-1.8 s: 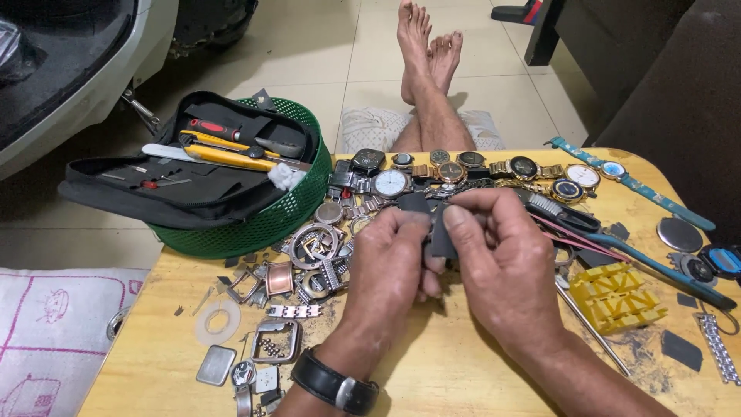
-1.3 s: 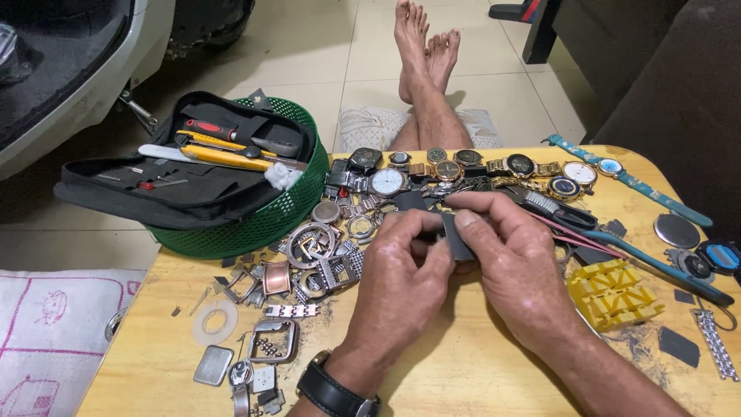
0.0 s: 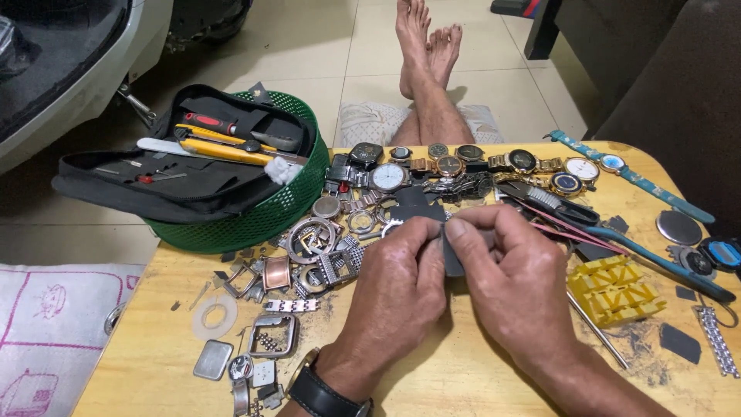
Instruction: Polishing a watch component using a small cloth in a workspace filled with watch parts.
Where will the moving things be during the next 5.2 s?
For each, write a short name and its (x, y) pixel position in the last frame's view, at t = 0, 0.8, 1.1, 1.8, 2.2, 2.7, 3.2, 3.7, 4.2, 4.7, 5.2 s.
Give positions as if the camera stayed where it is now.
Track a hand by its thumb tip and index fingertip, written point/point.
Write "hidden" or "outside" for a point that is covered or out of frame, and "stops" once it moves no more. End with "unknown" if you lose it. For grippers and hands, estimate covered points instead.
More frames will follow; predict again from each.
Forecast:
small dark gray sanding cloth: (452, 254) (449, 251) (451, 250) (462, 236) (461, 241) (471, 232) (466, 233) (464, 233) (462, 243) stops
left hand: (444, 248)/(456, 248) (444, 264)/(436, 201) (442, 266)/(436, 200) (448, 254)/(449, 232) (450, 254)/(450, 235) (441, 240)/(455, 239) (440, 243)/(454, 256) (439, 244)/(453, 256) (449, 247)/(456, 272) (438, 246)/(454, 252) (444, 249)/(457, 261)
right hand: (454, 234)/(452, 225) (454, 236)/(464, 209) (455, 241)/(461, 217) (471, 216)/(485, 195) (471, 220)/(485, 201) (479, 217)/(480, 203) (471, 219)/(473, 209) (468, 217)/(471, 208) (463, 228)/(451, 215) (462, 231)/(462, 219) (471, 220)/(472, 211)

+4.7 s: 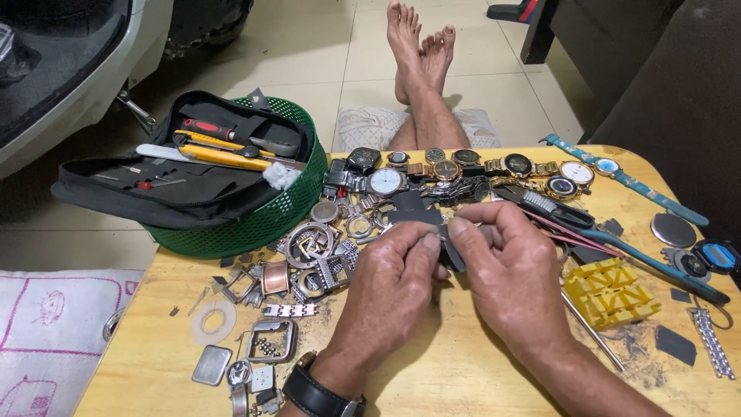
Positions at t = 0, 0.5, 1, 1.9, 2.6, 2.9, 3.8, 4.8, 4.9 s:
small silver watch case: (442, 241) (446, 243) (459, 253) (448, 248) (451, 250) (450, 252) (445, 238) stops
left hand: (433, 248)/(449, 254) (439, 251)/(452, 263) (450, 257)/(463, 269) (442, 252)/(456, 269) (439, 245)/(454, 270) (441, 248)/(454, 278) (437, 241)/(444, 272) (433, 240)/(443, 262) (438, 243)/(444, 272)
right hand: (457, 233)/(457, 221) (466, 222)/(467, 213) (473, 211)/(480, 194) (464, 221)/(464, 220) (463, 215)/(468, 208) (462, 215)/(465, 209) (459, 228)/(460, 221) (452, 229)/(453, 219) (459, 224)/(457, 219)

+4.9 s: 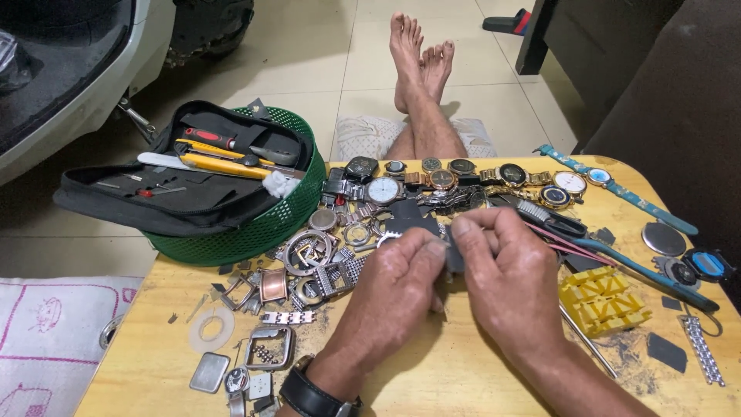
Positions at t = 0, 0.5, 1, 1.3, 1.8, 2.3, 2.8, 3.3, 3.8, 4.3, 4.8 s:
small silver watch case: (447, 246) (447, 244) (447, 245) (454, 260) (454, 260) (453, 259) (452, 258) (454, 260) (451, 258) (458, 265) (456, 262)
left hand: (440, 249)/(446, 277) (439, 248)/(448, 273) (441, 250)/(446, 276) (446, 254)/(452, 286) (447, 262)/(449, 294) (447, 262)/(450, 282) (449, 257)/(456, 283) (446, 256)/(455, 280) (441, 253)/(454, 276) (450, 261)/(456, 281) (447, 259)/(457, 283)
right hand: (461, 230)/(459, 225) (458, 233)/(457, 228) (459, 232)/(458, 229) (466, 227)/(464, 224) (462, 228)/(464, 218) (459, 229)/(467, 209) (462, 231)/(457, 221) stops

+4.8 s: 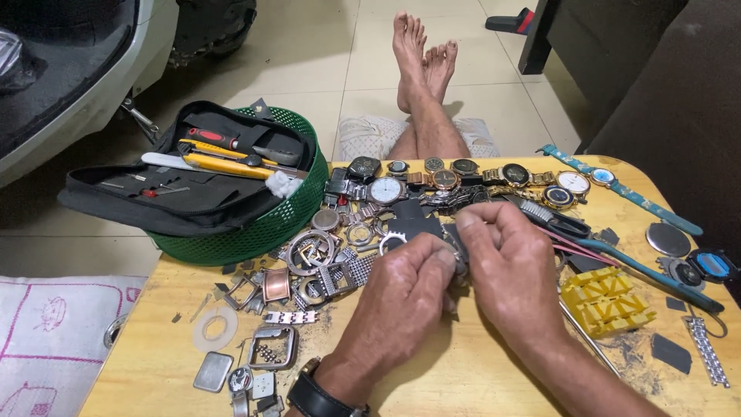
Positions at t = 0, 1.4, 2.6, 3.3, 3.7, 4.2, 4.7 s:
left hand: (449, 259)/(459, 283) (450, 253)/(458, 272) (445, 250)/(454, 272) (451, 261)/(454, 284) (442, 250)/(452, 275) stops

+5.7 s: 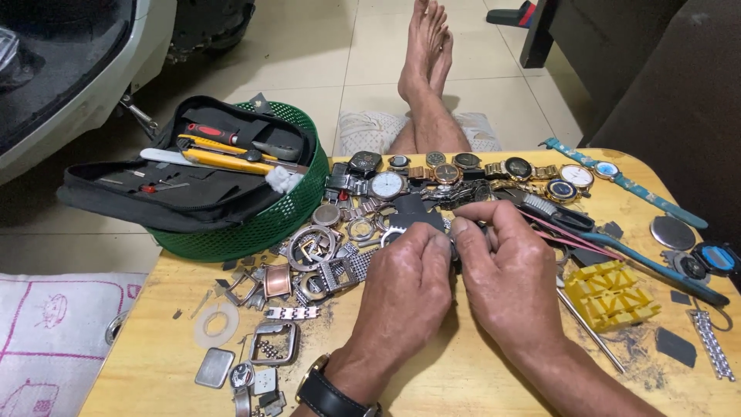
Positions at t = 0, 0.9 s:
small dark gray sanding cloth: (454, 248) (467, 235)

